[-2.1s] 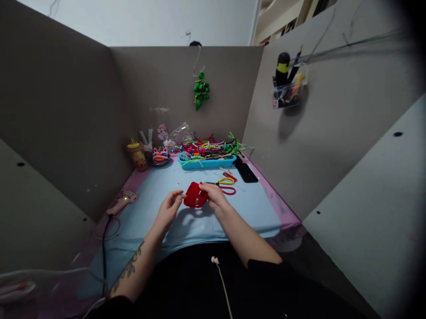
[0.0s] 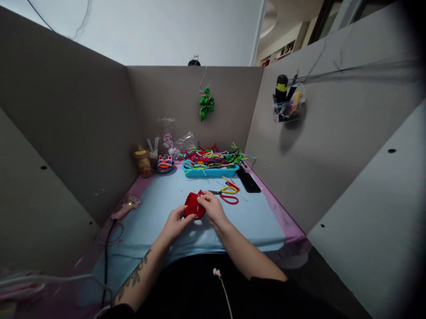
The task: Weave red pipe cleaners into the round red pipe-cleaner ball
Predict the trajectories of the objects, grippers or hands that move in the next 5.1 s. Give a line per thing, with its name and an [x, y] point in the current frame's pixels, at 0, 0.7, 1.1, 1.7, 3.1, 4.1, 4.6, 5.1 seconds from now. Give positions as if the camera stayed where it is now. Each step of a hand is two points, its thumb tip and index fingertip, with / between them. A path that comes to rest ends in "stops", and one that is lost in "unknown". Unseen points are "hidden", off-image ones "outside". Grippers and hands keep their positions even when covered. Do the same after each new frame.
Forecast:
round red pipe-cleaner ball: [194, 205] [195, 207] [189, 201] [187, 202] [189, 203] [188, 210] [186, 204] [186, 205]
left hand: [197, 214]/[196, 211] [198, 216]/[196, 208] [193, 208]/[189, 200] [195, 211]/[192, 207] [192, 209]/[188, 202] [192, 215]/[190, 212] [190, 210]/[188, 206] [190, 211]/[188, 208]
right hand: [197, 197]/[198, 203] [198, 196]/[198, 202] [194, 206]/[192, 208] [195, 205]/[196, 206] [195, 205]/[193, 207] [194, 203]/[188, 204] [195, 202]/[187, 203] [194, 205]/[190, 205]

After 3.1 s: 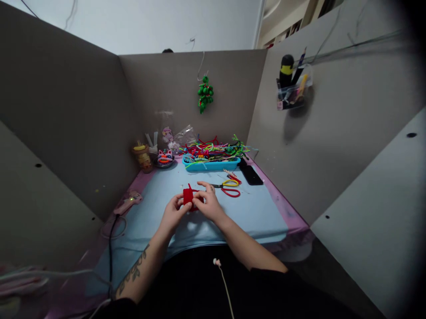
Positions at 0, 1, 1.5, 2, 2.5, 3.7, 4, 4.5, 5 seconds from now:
left hand: [192, 203]/[189, 196] [193, 209]/[191, 206] [191, 204]/[189, 200] [190, 206]/[189, 202] [186, 201]/[183, 199] [191, 201]/[189, 198] [190, 199]/[191, 201] [194, 201]/[193, 202] [187, 197]/[188, 200]
right hand: [195, 199]/[193, 202] [195, 197]/[189, 198] [195, 196]/[187, 197] [194, 200]/[191, 199] [191, 209]/[186, 203] [194, 197]/[192, 198] [195, 195]/[194, 199] [195, 201]/[197, 206] [193, 207]/[190, 201]

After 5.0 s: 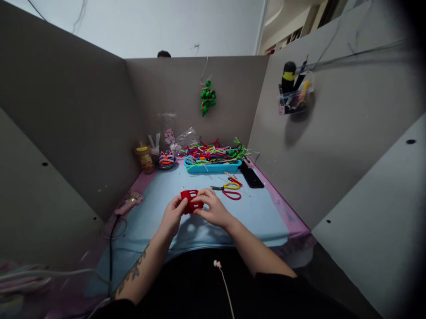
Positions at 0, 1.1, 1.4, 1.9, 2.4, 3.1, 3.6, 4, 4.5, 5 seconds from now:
round red pipe-cleaner ball: [191, 201] [199, 204] [195, 199] [195, 200] [195, 201] [195, 203] [195, 202] [194, 203] [192, 203] [200, 192]
left hand: [189, 199]/[189, 201] [200, 211]/[196, 203] [198, 207]/[188, 195] [197, 207]/[190, 196] [199, 209]/[190, 197] [199, 210]/[190, 197] [193, 203]/[186, 195] [195, 204]/[187, 194] [195, 205]/[184, 191] [187, 198]/[184, 189]
right hand: [195, 208]/[191, 203] [197, 194]/[201, 202] [198, 191]/[200, 199] [199, 190]/[199, 199] [200, 191]/[200, 195] [196, 194]/[198, 200] [195, 196]/[198, 203] [195, 199]/[198, 205] [193, 200]/[196, 205] [207, 186]/[207, 189]

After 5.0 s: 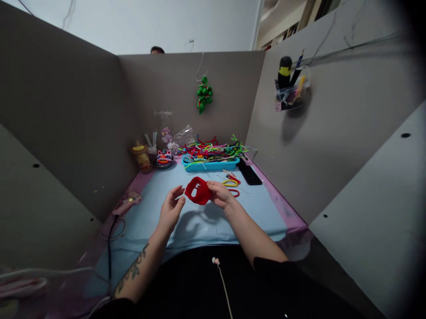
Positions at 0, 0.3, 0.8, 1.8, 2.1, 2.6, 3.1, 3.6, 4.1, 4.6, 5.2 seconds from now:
round red pipe-cleaner ball: [198, 191] [195, 194] [186, 193] [188, 200] [188, 201] [188, 204] [189, 202] [187, 196] [184, 197] [177, 197] [187, 200]
left hand: [184, 197]/[181, 188] [183, 196]/[182, 188] [168, 191]/[180, 185] [193, 204]/[182, 189] [193, 204]/[182, 190] [192, 202]/[182, 189] [192, 202]/[181, 189] [179, 194]/[181, 188] [176, 197]/[182, 193] [169, 192]/[174, 186] [181, 195]/[185, 192]
right hand: [204, 184]/[205, 187] [201, 187]/[201, 190] [192, 200]/[190, 203] [193, 195]/[191, 193] [192, 198]/[192, 198] [192, 199]/[192, 202] [192, 196]/[192, 198] [196, 198]/[195, 181] [186, 211]/[192, 180] [186, 204]/[188, 183] [189, 197]/[196, 182]

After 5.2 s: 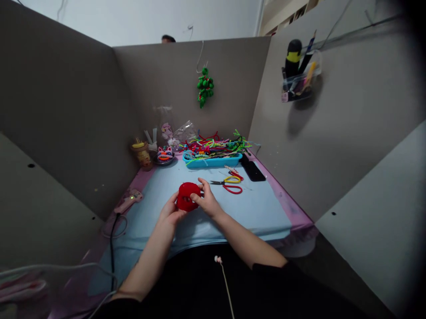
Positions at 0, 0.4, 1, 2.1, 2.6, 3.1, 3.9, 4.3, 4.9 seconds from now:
round red pipe-cleaner ball: [188, 197] [185, 176] [182, 168] [181, 170] [187, 169] [183, 178] [181, 176] [185, 178] [190, 182]
red pipe cleaner: hidden hidden hidden [228, 125] [195, 162] [161, 167] [162, 164] [161, 170] [196, 163]
metal dish with colorful pipe-cleaner lion head: [166, 157] [166, 157] [166, 157] [166, 157] [166, 157] [166, 157] [167, 159] [170, 162] [171, 164]
left hand: [182, 192]/[187, 189] [181, 174]/[177, 171] [184, 166]/[175, 164] [181, 164]/[174, 167] [184, 166]/[180, 165] [170, 182]/[178, 174] [171, 174]/[177, 167] [177, 177]/[182, 168] [181, 182]/[182, 172]
right hand: [191, 194]/[198, 179] [208, 177]/[208, 171] [212, 136]/[208, 134] [233, 119]/[232, 122] [206, 161]/[201, 164] [171, 171]/[169, 171] [171, 171]/[172, 171] [172, 178]/[174, 177] [199, 179]/[199, 181]

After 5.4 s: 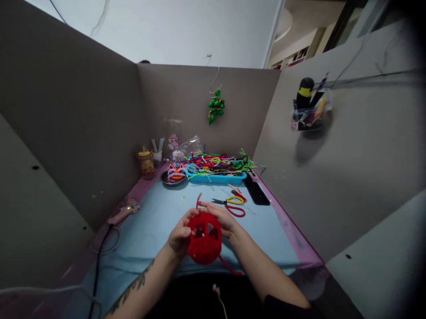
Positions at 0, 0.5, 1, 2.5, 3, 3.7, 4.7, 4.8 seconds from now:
round red pipe-cleaner ball: [204, 238] [196, 213] [189, 208] [194, 210] [192, 211] [194, 216] [195, 219] [195, 220]
red pipe cleaner: [224, 263] [235, 249] [245, 234] [201, 208] [200, 210] hidden hidden hidden
left hand: [192, 230]/[196, 214] [190, 213]/[186, 199] [191, 210]/[180, 198] [197, 213]/[186, 198] [197, 215]/[190, 203] [196, 215]/[196, 207] [192, 213]/[196, 212] [193, 214]/[196, 213]

